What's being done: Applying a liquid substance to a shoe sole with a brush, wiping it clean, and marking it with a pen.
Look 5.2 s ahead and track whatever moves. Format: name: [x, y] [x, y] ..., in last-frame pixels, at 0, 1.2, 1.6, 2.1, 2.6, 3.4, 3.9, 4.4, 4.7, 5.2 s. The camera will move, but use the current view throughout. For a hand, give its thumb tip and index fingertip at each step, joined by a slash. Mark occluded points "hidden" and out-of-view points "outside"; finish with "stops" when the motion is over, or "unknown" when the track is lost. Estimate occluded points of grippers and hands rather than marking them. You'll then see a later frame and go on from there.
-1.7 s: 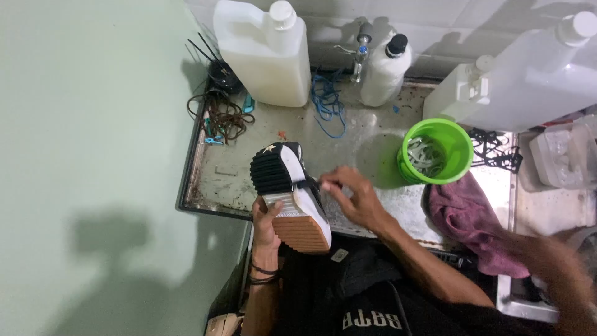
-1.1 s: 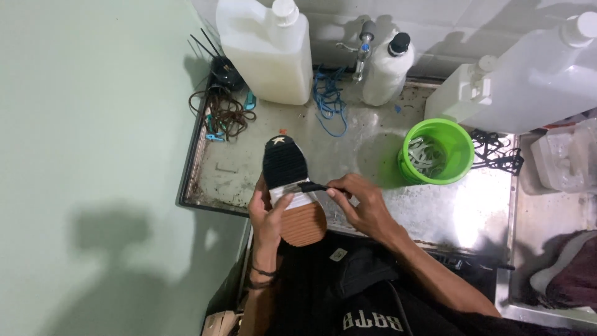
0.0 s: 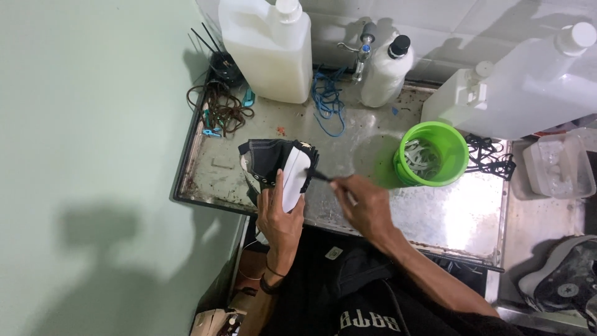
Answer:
black high-top sneaker with white and tan sole: [284, 175] [287, 181] [292, 188] [292, 187] [293, 187] [291, 186] [298, 192] [302, 195] [304, 195] [311, 192]
small black brush: [330, 181] [334, 166] [338, 173] [332, 186] [322, 192] [321, 192] [333, 188] [345, 186] [351, 184] [354, 197]
left hand: [300, 196]/[282, 172] [297, 204]/[283, 181] [306, 193]/[268, 175] [310, 198]/[275, 180] [310, 200]/[277, 181] [305, 199]/[270, 180] [313, 206]/[280, 185] [315, 209]/[286, 188] [315, 208]/[287, 186] [325, 209]/[296, 185]
right hand: [337, 187]/[336, 185] [340, 168]/[338, 168] [338, 174]/[337, 173] [330, 188]/[330, 187] [323, 193]/[320, 190] [322, 195]/[322, 192] [332, 189]/[330, 188] [346, 187]/[346, 185] [354, 186]/[352, 184] [354, 199]/[352, 198]

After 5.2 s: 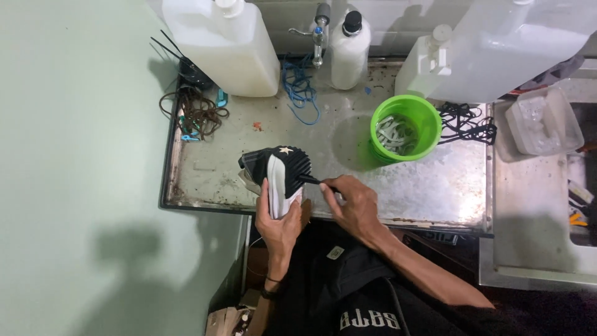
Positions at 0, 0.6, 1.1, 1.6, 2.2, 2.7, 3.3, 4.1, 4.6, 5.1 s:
black high-top sneaker with white and tan sole: [282, 185] [304, 196] [284, 172] [261, 175] [265, 182] [273, 182] [288, 164] [290, 171] [269, 174] [256, 187]
small black brush: [323, 184] [366, 172] [297, 191] [296, 177] [324, 173] [328, 174] [310, 183] [335, 165] [320, 170] [308, 180]
left hand: [298, 200]/[266, 180] [318, 205]/[279, 186] [299, 185]/[267, 168] [270, 177]/[241, 163] [277, 186]/[248, 168] [286, 184]/[255, 168] [300, 177]/[267, 156] [303, 176]/[267, 156] [281, 183]/[247, 161] [266, 192]/[236, 167]
right hand: [323, 186]/[321, 185] [376, 174]/[377, 175] [291, 183]/[292, 182] [276, 170]/[275, 168] [302, 166]/[304, 168] [316, 172]/[317, 172] [306, 173]/[306, 174] [341, 159]/[340, 158] [318, 171]/[319, 168] [295, 181]/[297, 180]

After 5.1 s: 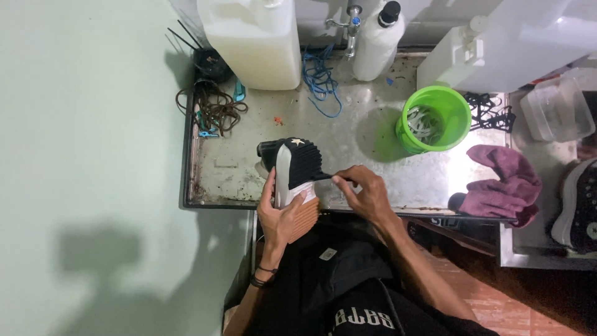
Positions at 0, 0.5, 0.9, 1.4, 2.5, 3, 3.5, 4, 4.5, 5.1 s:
black high-top sneaker with white and tan sole: [295, 187] [283, 192] [301, 193] [336, 180] [323, 179] [318, 179] [323, 177] [327, 176] [320, 170] [338, 173]
small black brush: [334, 176] [321, 191] [373, 175] [379, 179] [425, 187] stops
pink cloth: [502, 185] [502, 185] [502, 185] [502, 185] [507, 180] [503, 178] [509, 172] [483, 177] [359, 171] [386, 160]
left hand: [306, 192]/[272, 167] [292, 200]/[263, 173] [309, 195]/[276, 167] [350, 183]/[309, 164] [331, 183]/[301, 160] [327, 195]/[294, 172] [333, 191]/[300, 167] [341, 197]/[302, 171] [343, 199]/[312, 175] [350, 200]/[313, 170]
right hand: [334, 179]/[335, 178] [320, 191]/[321, 190] [373, 176]/[374, 175] [370, 183]/[366, 177] [472, 175]/[475, 178] [486, 186]/[488, 178] [541, 169]/[546, 164] [477, 162]/[495, 139] [352, 178]/[356, 144] [377, 160]/[379, 142]

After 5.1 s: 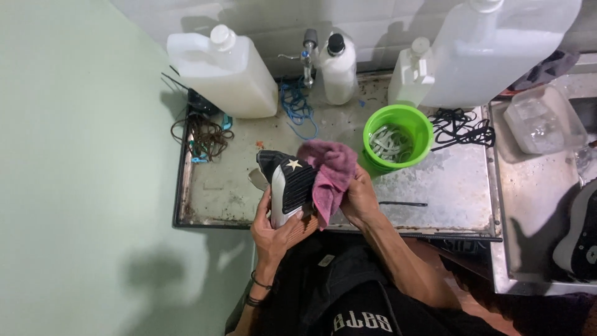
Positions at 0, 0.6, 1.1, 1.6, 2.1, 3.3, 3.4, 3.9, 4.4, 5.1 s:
black high-top sneaker with white and tan sole: [290, 189] [286, 192] [283, 184] [264, 185] [272, 191] [272, 191] [271, 192] [279, 202] [275, 204] [269, 186]
pink cloth: [329, 175] [316, 184] [312, 183] [284, 189] [300, 192] [304, 191] [305, 192] [316, 191] [318, 191] [295, 191]
left hand: [302, 215]/[267, 188] [303, 215]/[266, 189] [299, 211]/[269, 185] [289, 209]/[255, 187] [291, 216]/[265, 195] [290, 215]/[263, 196] [288, 215]/[261, 196] [292, 218]/[257, 193] [285, 214]/[248, 191] [291, 206]/[259, 186]
right hand: [318, 175]/[322, 159] [313, 183]/[316, 166] [312, 182]/[316, 164] [286, 200]/[300, 157] [309, 182]/[307, 174] [312, 185]/[310, 165] [314, 183]/[314, 166] [323, 178]/[324, 161] [309, 183]/[319, 151] [296, 203]/[302, 157]

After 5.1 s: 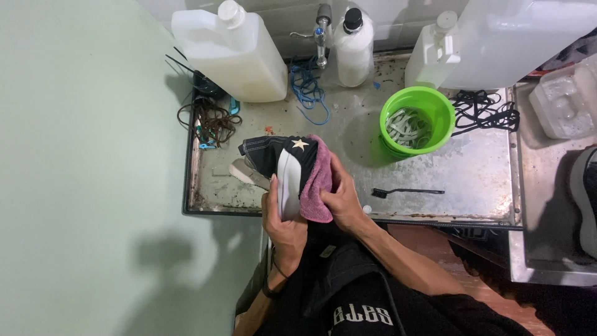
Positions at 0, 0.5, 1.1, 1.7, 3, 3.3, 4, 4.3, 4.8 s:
black high-top sneaker with white and tan sole: [284, 174] [291, 170] [295, 184] [281, 170] [294, 188] [293, 190] [275, 189] [279, 192] [285, 163]
pink cloth: [317, 181] [327, 177] [338, 170] [313, 176] [325, 171] [320, 178] [322, 200] [358, 190] [328, 172]
left hand: [306, 194]/[273, 174] [315, 195]/[282, 173] [310, 204]/[272, 180] [304, 192]/[266, 170] [311, 204]/[278, 173] [304, 203]/[271, 178] [268, 191]/[263, 173] [270, 198]/[259, 175] [304, 195]/[292, 154]
right hand: [311, 191]/[318, 143] [332, 169]/[325, 168] [329, 150]/[331, 150] [308, 194]/[318, 143] [323, 166]/[317, 159] [322, 179]/[315, 174] [335, 206]/[321, 203] [371, 188]/[361, 197] [312, 222]/[299, 202]

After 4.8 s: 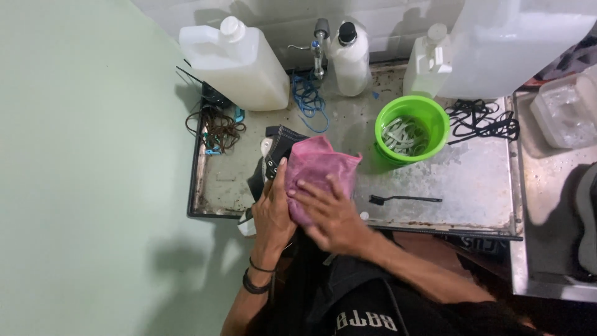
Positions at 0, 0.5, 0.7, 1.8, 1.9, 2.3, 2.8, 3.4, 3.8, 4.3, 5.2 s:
black high-top sneaker with white and tan sole: [278, 168] [288, 174] [286, 178] [292, 188] [295, 187] [307, 190] [278, 187] [293, 169] [284, 169] [283, 186] [271, 204]
small black brush: [406, 198] [406, 198] [406, 198] [406, 198] [406, 198] [406, 198] [406, 198] [406, 198] [406, 198] [396, 195] [425, 120]
pink cloth: [320, 177] [481, 190] [464, 183] [467, 190] [467, 190] [467, 190] hidden hidden hidden hidden hidden
left hand: [297, 200]/[284, 159] [296, 201]/[262, 169] [292, 189]/[249, 156] [318, 202]/[274, 177] [314, 202]/[276, 178] [310, 214]/[288, 177] [296, 226]/[273, 191] [282, 171]/[248, 158] [304, 175]/[285, 162] [279, 191]/[290, 178] [254, 211]/[270, 191]
right hand: [303, 225]/[290, 206] [507, 180]/[497, 181] [465, 171]/[499, 157] [316, 219]/[314, 191] [318, 216]/[316, 190] [316, 198]/[325, 191] [295, 173]/[294, 197] [307, 201]/[338, 155] [294, 211]/[322, 169] [406, 198]/[407, 194] [437, 124]/[432, 125]

